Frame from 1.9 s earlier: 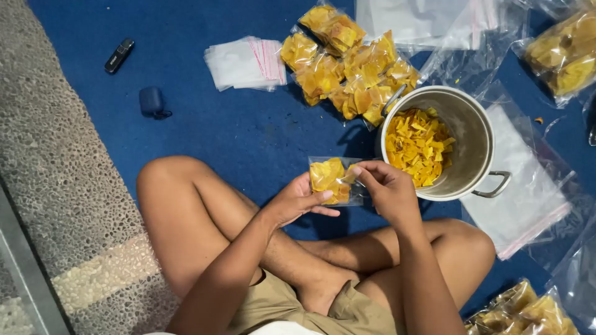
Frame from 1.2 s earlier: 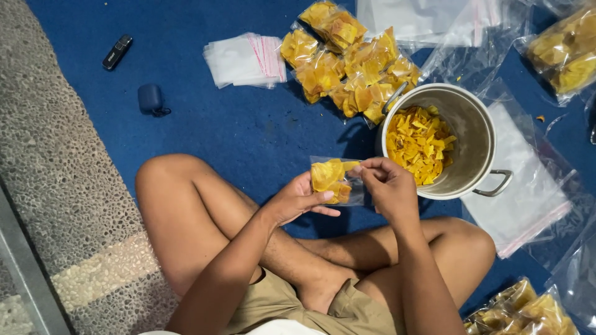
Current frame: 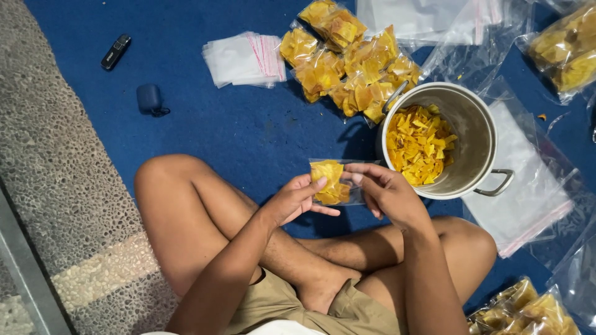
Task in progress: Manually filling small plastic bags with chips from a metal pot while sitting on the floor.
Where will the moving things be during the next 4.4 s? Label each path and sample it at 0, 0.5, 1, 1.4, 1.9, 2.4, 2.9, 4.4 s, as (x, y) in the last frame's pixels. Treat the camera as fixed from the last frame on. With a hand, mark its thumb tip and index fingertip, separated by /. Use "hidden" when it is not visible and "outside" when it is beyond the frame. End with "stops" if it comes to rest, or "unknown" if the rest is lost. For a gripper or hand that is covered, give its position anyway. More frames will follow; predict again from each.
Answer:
small clear plastic bag of chips: (336, 182) (331, 170) stops
yellow chip: hidden hidden hidden hidden hidden (425, 143) (432, 140) (360, 157)
left hand: (324, 177)/(338, 178) (310, 167)/(327, 162) (306, 166)/(323, 157) (307, 166)/(324, 156) (307, 168)/(323, 157) (306, 167)/(322, 157) (305, 166)/(321, 156) (313, 169)/(326, 162)
right hand: (359, 178)/(349, 165) (434, 148)/(429, 138) (421, 176)/(419, 149) (438, 151)/(447, 136) (393, 161)/(402, 160) (419, 149)/(426, 141) (428, 146)/(437, 134) (367, 161)/(376, 151)

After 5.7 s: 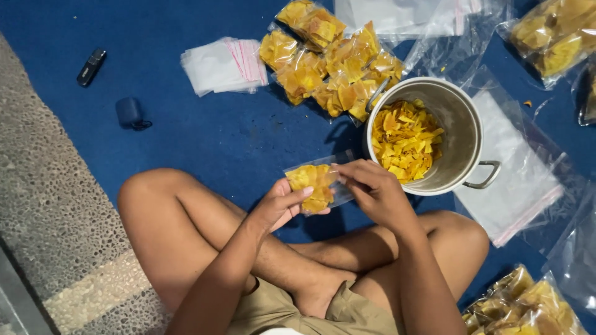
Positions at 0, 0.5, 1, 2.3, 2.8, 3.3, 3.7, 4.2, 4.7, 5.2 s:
small clear plastic bag of chips: (319, 184) (318, 175) (321, 177) (314, 179) (319, 176) (325, 173) (329, 171) (337, 179) stops
yellow chip: hidden hidden hidden hidden hidden hidden (452, 147) (405, 170) (351, 180) hidden
right hand: (342, 178)/(331, 169) (439, 144)/(450, 117) (403, 128)/(409, 125) (433, 150)/(431, 148) (398, 135)/(400, 131) (425, 133)/(428, 127) (446, 140)/(459, 143) (403, 164)/(416, 164) (356, 182)/(365, 178) (358, 181)/(351, 172)

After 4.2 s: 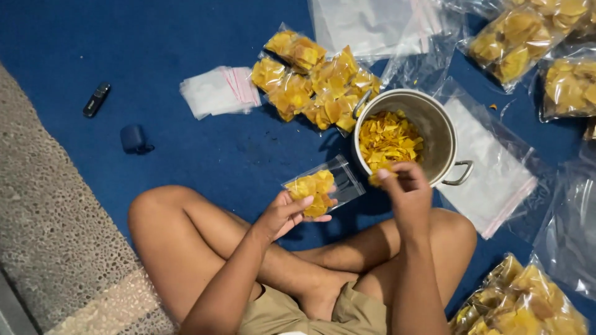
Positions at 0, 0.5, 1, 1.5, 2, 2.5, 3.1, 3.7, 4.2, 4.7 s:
yellow chip: (381, 177) (335, 188) hidden hidden hidden hidden hidden hidden hidden hidden
yellow chip: hidden hidden hidden hidden hidden hidden hidden hidden (415, 146) (364, 170)
left hand: (313, 197)/(323, 183) (314, 202)/(323, 185) (313, 201)/(323, 184) (307, 195)/(317, 178) (302, 190)/(313, 174) (302, 190)/(313, 175) (305, 192)/(314, 176) (304, 193)/(314, 177) (308, 192)/(318, 176) (312, 194)/(324, 178)
right hand: (379, 171)/(389, 170) (339, 190)/(346, 185) (341, 186)/(334, 179) (425, 139)/(421, 140) (404, 162)/(402, 159) (379, 160)/(392, 150) (387, 160)/(395, 152) (397, 165)/(399, 153) (411, 152)/(420, 140) (367, 181)/(369, 166)

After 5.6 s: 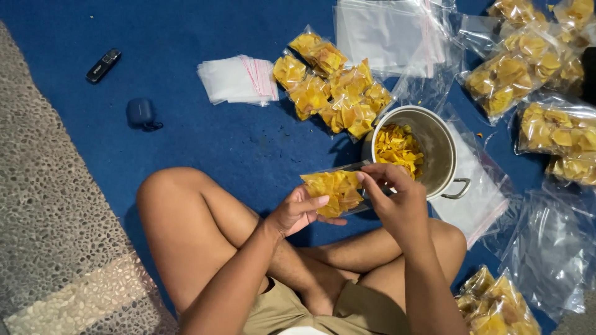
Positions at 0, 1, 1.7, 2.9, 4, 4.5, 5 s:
small clear plastic bag of chips: (336, 190) (305, 180) (328, 183) (339, 193) (335, 193) (334, 194) (329, 186)
yellow chip: hidden hidden (409, 156) (372, 178) hidden hidden hidden
left hand: (328, 198)/(339, 182) (291, 193)/(306, 170) (314, 194)/(324, 176) (327, 201)/(340, 183) (327, 203)/(339, 182) (330, 202)/(339, 183) (329, 198)/(334, 181)
right hand: (358, 177)/(364, 172) (416, 160)/(416, 157) (403, 159)/(407, 156) (378, 188)/(378, 188) (366, 194)/(353, 181) (360, 198)/(349, 185) (362, 200)/(354, 185)

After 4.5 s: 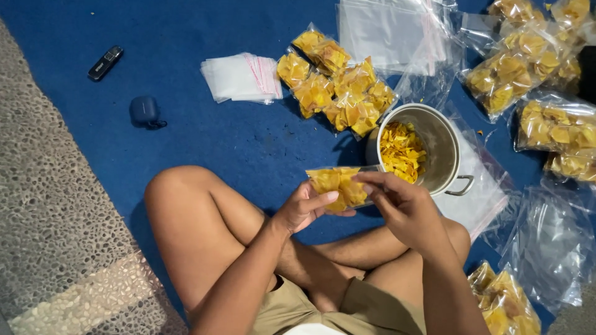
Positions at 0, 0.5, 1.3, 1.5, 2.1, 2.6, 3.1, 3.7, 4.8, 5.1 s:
small clear plastic bag of chips: (342, 187) (337, 180) (332, 180) (331, 181) (330, 178) (329, 172) (331, 174) (331, 173) (344, 178) (359, 194)
yellow chip: hidden hidden hidden hidden hidden hidden hidden hidden (424, 155) (388, 185)
left hand: (336, 196)/(345, 178) (336, 192)/(340, 175) (335, 186)/(334, 175) (334, 184)/(332, 174) (330, 183)/(329, 174) (330, 183)/(325, 170) (333, 181)/(323, 158) (332, 180)/(323, 158) (345, 185)/(340, 167) (361, 198)/(359, 177)
right hand: (370, 190)/(359, 178) (372, 193)/(363, 178) (367, 191)/(358, 176) (367, 191)/(359, 173) (357, 202)/(348, 170) (440, 153)/(441, 142) (405, 151)/(401, 146) (385, 155)/(387, 136) (418, 160)/(420, 150) (391, 185)/(396, 173)

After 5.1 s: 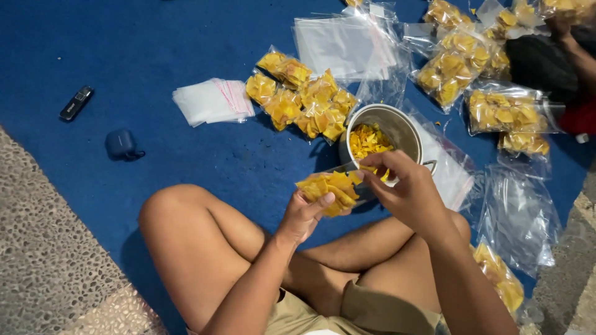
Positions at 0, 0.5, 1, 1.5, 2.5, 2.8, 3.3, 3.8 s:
small clear plastic bag of chips: (332, 190) (330, 198) (315, 190) (313, 181) (310, 172) (313, 172) (316, 181) (320, 185)
yellow chip: hidden hidden hidden hidden hidden (367, 145) (388, 146) (392, 149)
left hand: (335, 194)/(331, 175) (331, 202)/(331, 179) (304, 195)/(314, 177) (304, 188)/(307, 180) (316, 189)/(307, 166) (320, 190)/(310, 170) (328, 195)/(318, 172) (330, 197)/(323, 175)
right hand: (358, 177)/(361, 165) (357, 184)/(356, 180) (379, 156)/(376, 144) (392, 149)/(388, 148) (352, 155)/(351, 148) (365, 150)/(370, 145) (382, 151)/(392, 147) (386, 152)/(393, 148)

